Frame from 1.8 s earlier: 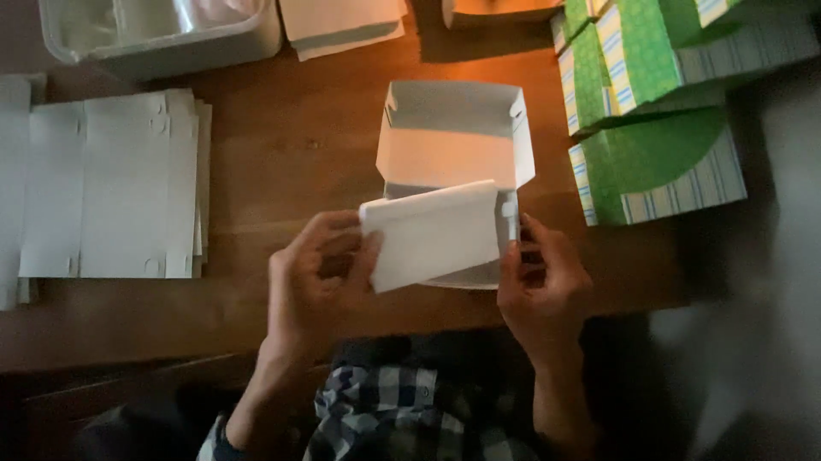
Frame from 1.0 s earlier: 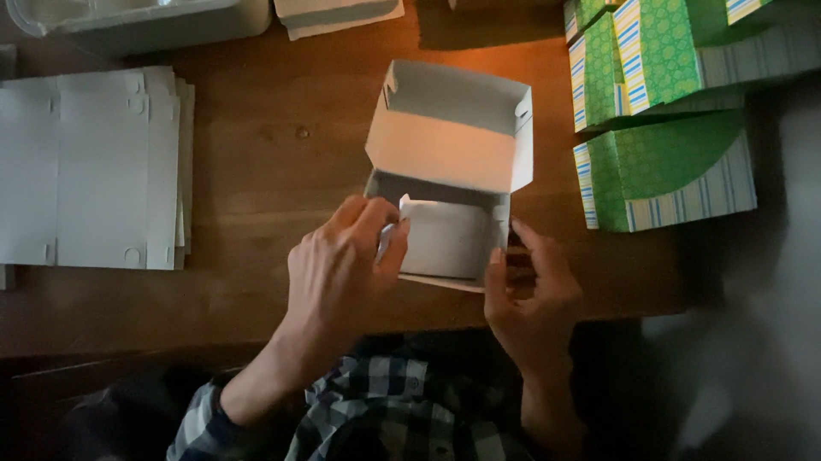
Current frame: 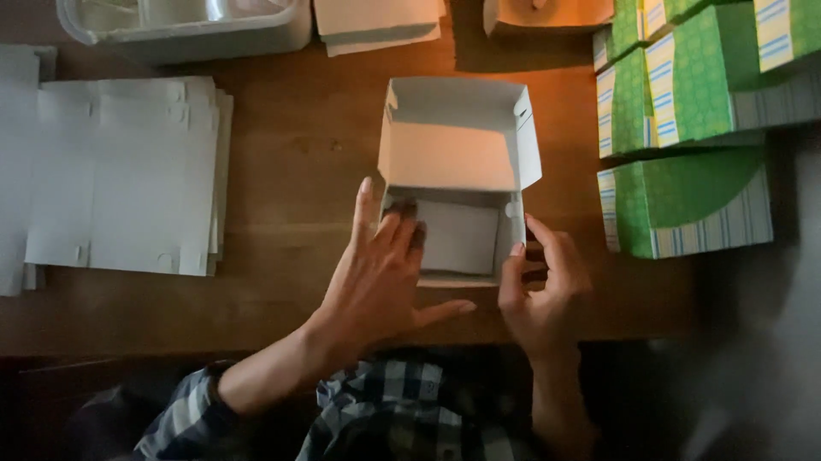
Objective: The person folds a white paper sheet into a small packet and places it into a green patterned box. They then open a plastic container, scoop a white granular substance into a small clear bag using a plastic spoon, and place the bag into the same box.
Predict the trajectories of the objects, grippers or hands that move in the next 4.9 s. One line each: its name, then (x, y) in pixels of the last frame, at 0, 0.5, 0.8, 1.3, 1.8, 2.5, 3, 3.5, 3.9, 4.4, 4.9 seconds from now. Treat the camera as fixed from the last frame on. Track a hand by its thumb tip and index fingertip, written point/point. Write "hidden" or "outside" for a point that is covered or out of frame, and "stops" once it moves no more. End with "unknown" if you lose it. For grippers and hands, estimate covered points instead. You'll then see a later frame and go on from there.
folded white paper sheet: (453, 237) (418, 171) (419, 128) (419, 112) (408, 116) stops
open green patterned box: (458, 187) (416, 122) (427, 77) (436, 57) (417, 49) stops
left hand: (479, 310)/(410, 233) (396, 220)/(402, 215) (396, 165)/(404, 166) (382, 168)/(416, 143) outside/(185, 27) outside outside outside outside outside outside
right hand: (523, 248)/(524, 219) (497, 158)/(492, 127) (501, 117)/(500, 90) (500, 104)/(507, 78) outside outside outside outside outside outside outside

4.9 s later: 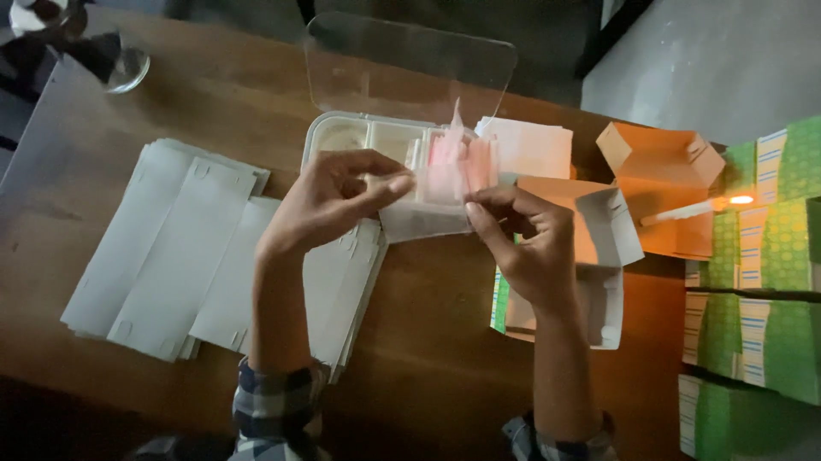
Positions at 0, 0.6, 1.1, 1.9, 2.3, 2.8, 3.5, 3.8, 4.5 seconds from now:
small clear zip bag: (427, 205) (388, 307) (393, 319) (397, 325) (410, 314) (411, 322) (405, 311) (408, 313) (409, 323)
left hand: (409, 183)/(415, 175) (402, 305)/(410, 282) (414, 313)/(395, 323) (414, 312)/(421, 305) (421, 359)/(432, 276) (422, 352)/(439, 288) (390, 315)/(401, 251) (391, 291)/(395, 286) (427, 343)/(434, 294)
right hand: (466, 207)/(466, 201) (417, 319)/(420, 329) (423, 322)/(432, 345) (432, 321)/(435, 338) (430, 314)/(438, 327) (428, 311)/(437, 335) (438, 311)/(440, 318) (430, 313)/(432, 324) (428, 306)/(431, 327)

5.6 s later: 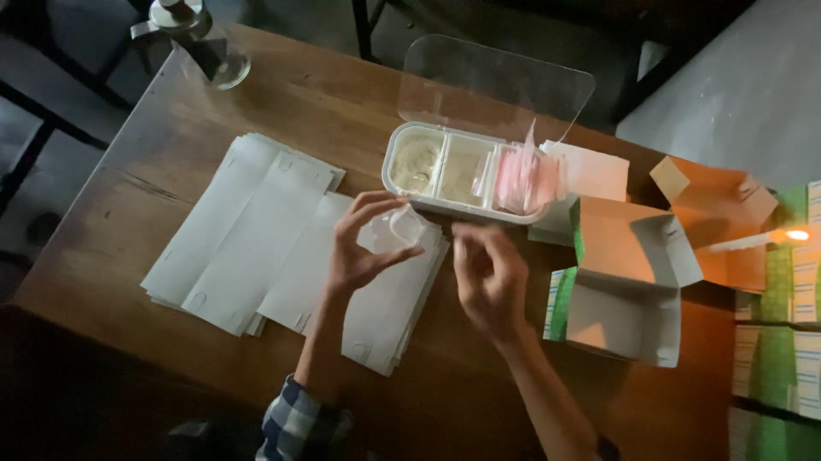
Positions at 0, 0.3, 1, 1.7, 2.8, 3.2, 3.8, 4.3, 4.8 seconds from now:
small clear zip bag: (393, 230) (360, 210) (367, 201) (362, 203) (384, 195) (382, 190) (388, 194) (383, 193) (378, 193)
white plastic spoon: hidden (416, 177) (429, 142) (408, 166) (433, 142) (434, 154) (442, 152) (432, 159) (411, 168)
left hand: (424, 253)/(407, 201) (392, 219)/(357, 178) (396, 208)/(354, 170) (389, 208)/(353, 175) (419, 199)/(373, 159) (421, 193)/(370, 155) (419, 194)/(378, 164) (415, 194)/(374, 163) (414, 194)/(368, 159)
right hand: (460, 242)/(454, 231) (411, 194)/(415, 165) (442, 142)/(437, 139) (422, 154)/(419, 151) (437, 147)/(436, 137) (445, 151)/(445, 141) (469, 143)/(470, 139) (463, 141)/(462, 139) (429, 153)/(431, 151)

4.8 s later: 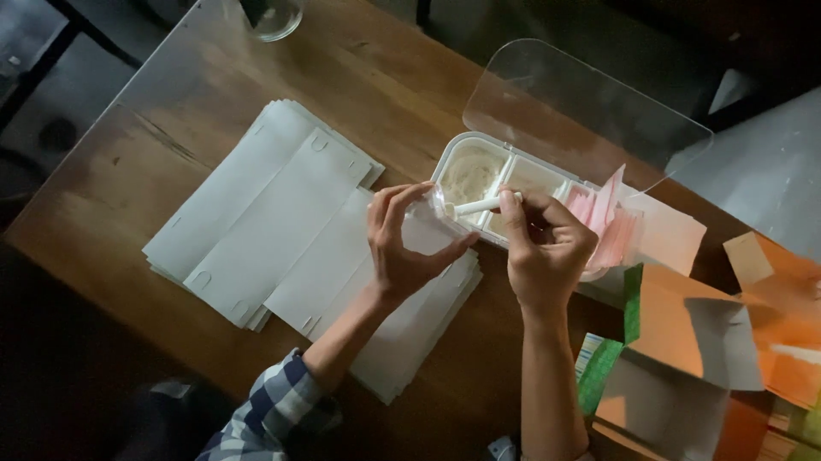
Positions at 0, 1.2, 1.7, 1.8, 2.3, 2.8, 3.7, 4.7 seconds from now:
white plastic spoon: (477, 206) (495, 201) (514, 191) (509, 195) (512, 195) (510, 196) (448, 219) (526, 186)
right hand: (504, 195)/(506, 192) (540, 195)/(536, 190) (530, 193)/(535, 180) (522, 192)/(530, 181) (540, 190)/(539, 186) (553, 187)/(552, 183) (453, 223)/(451, 228) (548, 190)/(556, 178)

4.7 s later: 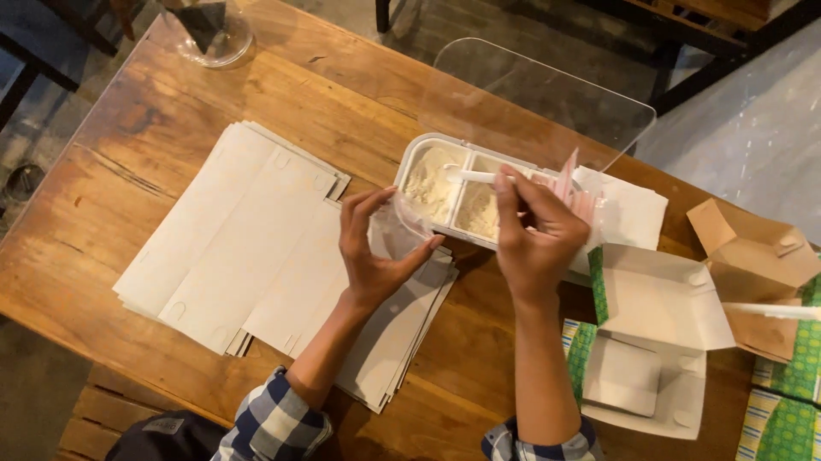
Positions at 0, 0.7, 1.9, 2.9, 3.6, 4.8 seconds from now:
small clear zip bag: (400, 228) (400, 226) (398, 228) (393, 227) (340, 202) (392, 224)
white plastic spoon: (477, 177) (453, 192) (455, 194) (422, 214) (464, 186) (449, 201)
left hand: (437, 235)/(390, 191) (439, 228)/(390, 184) (439, 231)/(388, 188) (432, 236)/(383, 189) (286, 185)/(357, 157) (428, 236)/(385, 181)
right hand: (499, 178)/(504, 166) (464, 189)/(467, 177) (494, 182)/(496, 174) (439, 213)/(440, 207) (483, 184)/(487, 172) (475, 193)/(477, 183)

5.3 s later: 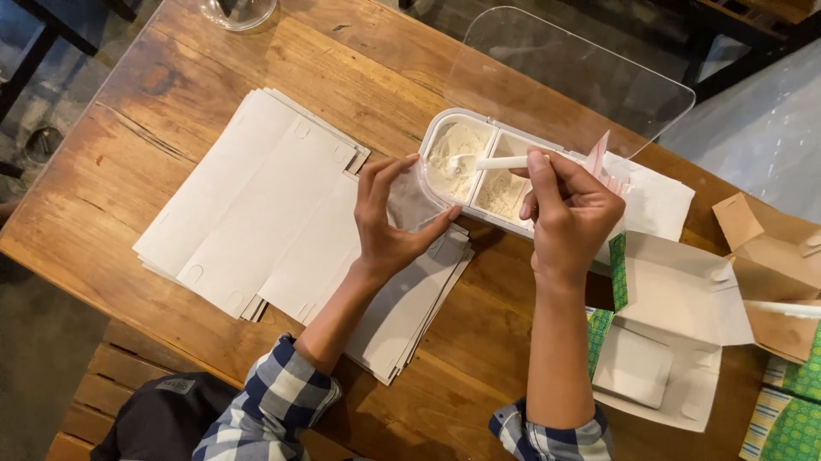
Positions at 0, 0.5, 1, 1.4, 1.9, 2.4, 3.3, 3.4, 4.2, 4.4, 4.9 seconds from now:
small clear zip bag: (416, 200) (411, 200) (387, 180) (411, 211) (528, 375) outside outside outside outside outside outside
white plastic spoon: (494, 163) (439, 195) (492, 175) hidden hidden hidden hidden hidden hidden hidden hidden
left hand: (456, 206)/(413, 157) (452, 207)/(407, 154) (370, 176)/(404, 142) (375, 176)/(450, 168) (513, 354)/(528, 368) outside outside outside outside outside outside
right hand: (534, 156)/(535, 146) (445, 199)/(445, 191) (511, 188)/(507, 182) (474, 306)/(508, 278) unknown

